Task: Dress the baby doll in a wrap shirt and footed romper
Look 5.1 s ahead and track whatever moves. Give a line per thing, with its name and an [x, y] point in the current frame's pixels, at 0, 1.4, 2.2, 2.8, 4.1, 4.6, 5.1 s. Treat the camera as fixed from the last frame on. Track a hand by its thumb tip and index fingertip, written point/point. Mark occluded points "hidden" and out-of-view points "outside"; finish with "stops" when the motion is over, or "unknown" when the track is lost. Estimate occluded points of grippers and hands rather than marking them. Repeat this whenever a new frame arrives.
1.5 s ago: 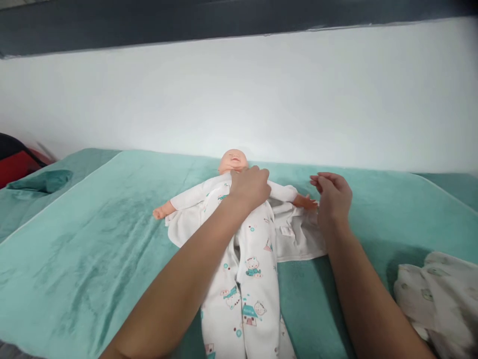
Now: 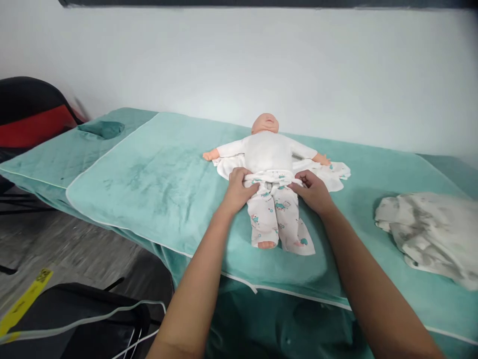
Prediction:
baby doll with white cloth body: [268, 158] [268, 158] [268, 158] [268, 158] [270, 157] [191, 138] [190, 136]
white baby pants with teal print: [275, 211] [285, 232] [301, 351] [234, 312] [211, 188] stops
left hand: [256, 186]/[253, 177] [281, 250]/[269, 203] [252, 299]/[268, 282] [216, 225]/[210, 210] [265, 165]/[259, 163] [176, 145]/[184, 147] [178, 171]/[185, 152]
right hand: [289, 187]/[295, 182] [285, 249]/[294, 219] [325, 286]/[314, 289] [279, 211]/[278, 196] [267, 128]/[271, 137] [199, 115]/[206, 116] [251, 143]/[259, 150]

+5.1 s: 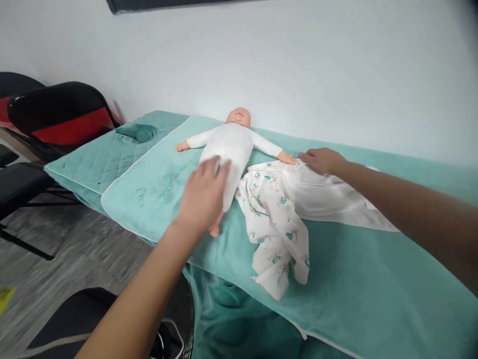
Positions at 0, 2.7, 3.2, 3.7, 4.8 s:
right hand: [298, 154]/[306, 162] outside unknown

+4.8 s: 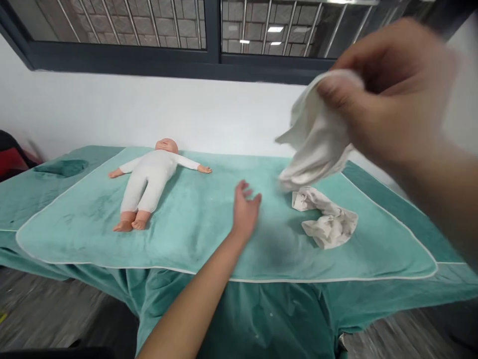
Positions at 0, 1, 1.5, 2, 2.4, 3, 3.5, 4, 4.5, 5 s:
cream wrap shirt: [317, 135] [216, 235] [223, 226] [244, 208] [232, 219] [234, 200] stops
left hand: [260, 194]/[246, 180] [198, 207]/[204, 200] [180, 204]/[186, 190] [178, 182]/[182, 177] [214, 206]/[218, 197] [220, 190]/[217, 179] [221, 191]/[218, 183] [219, 191]/[217, 184] [218, 195]/[219, 195] [217, 194]/[218, 192]
right hand: [322, 82]/[316, 82] [273, 211]/[276, 199] [257, 189]/[253, 185] [280, 171]/[281, 168] [237, 199]/[236, 198] [246, 190]/[251, 179] [245, 190]/[250, 183] stops

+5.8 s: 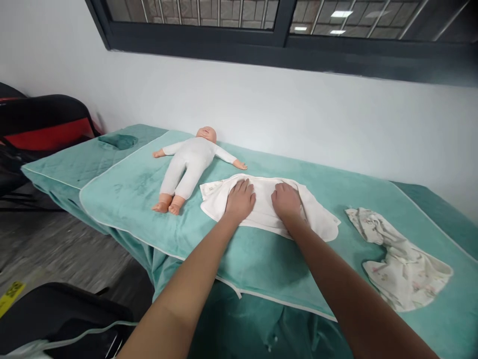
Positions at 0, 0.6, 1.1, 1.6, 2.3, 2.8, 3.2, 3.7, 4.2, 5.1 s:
cream wrap shirt: [264, 205] [265, 211] [273, 210] [274, 210] [270, 209] [274, 214] [277, 218] [267, 211] [274, 206] [278, 199]
left hand: [253, 193]/[252, 185] [256, 214]/[259, 209] [262, 224]/[264, 213] [263, 230]/[261, 228] [264, 232]/[263, 231] [262, 234]/[261, 234] [266, 240]/[259, 239] [258, 215]/[257, 215] [253, 195]/[248, 187] [256, 189]/[250, 181]
right hand: [277, 191]/[278, 189] [270, 211]/[270, 200] [329, 214]/[331, 219] [336, 205]/[337, 198] [308, 247]/[304, 238] [319, 248]/[310, 243] [289, 224]/[288, 225] [267, 209]/[272, 197] [267, 208]/[273, 196] [270, 190]/[276, 183]

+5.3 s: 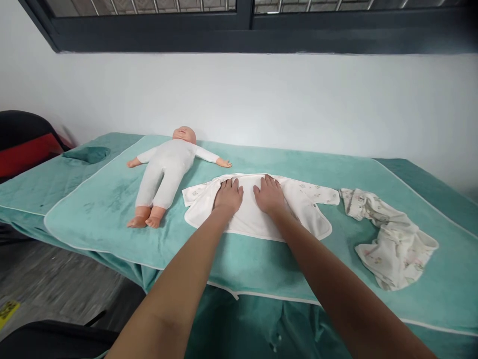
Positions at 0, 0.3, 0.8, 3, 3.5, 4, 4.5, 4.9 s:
baby doll with white cloth body: [173, 157] [173, 157] [173, 157] [243, 184] [273, 202] [274, 195] stops
cream wrap shirt: [249, 205] [251, 207] [250, 216] [250, 216] [250, 216] [223, 216] [217, 215] [215, 201]
left hand: [241, 188]/[237, 180] [241, 188]/[237, 181] [241, 189]/[236, 181] [238, 193]/[224, 177] [252, 209]/[250, 200] [210, 204]/[203, 196] [204, 207]/[208, 203] [232, 220]/[237, 219]
right hand: [257, 187]/[263, 179] [252, 190]/[253, 181] [252, 190]/[257, 181] unknown

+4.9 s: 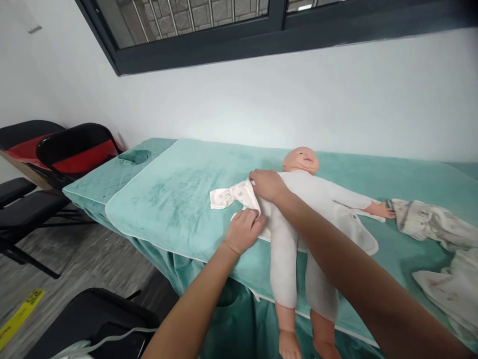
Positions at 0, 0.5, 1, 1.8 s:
cream wrap shirt: [246, 199] [258, 213] [253, 193] [291, 196]
left hand: [258, 221]/[263, 220] [259, 207]/[249, 195] [267, 178]/[270, 182] [276, 228]/[274, 215]
right hand: [252, 182]/[251, 182] [336, 181]/[331, 192] [322, 184]/[322, 193] [316, 186]/[314, 194]

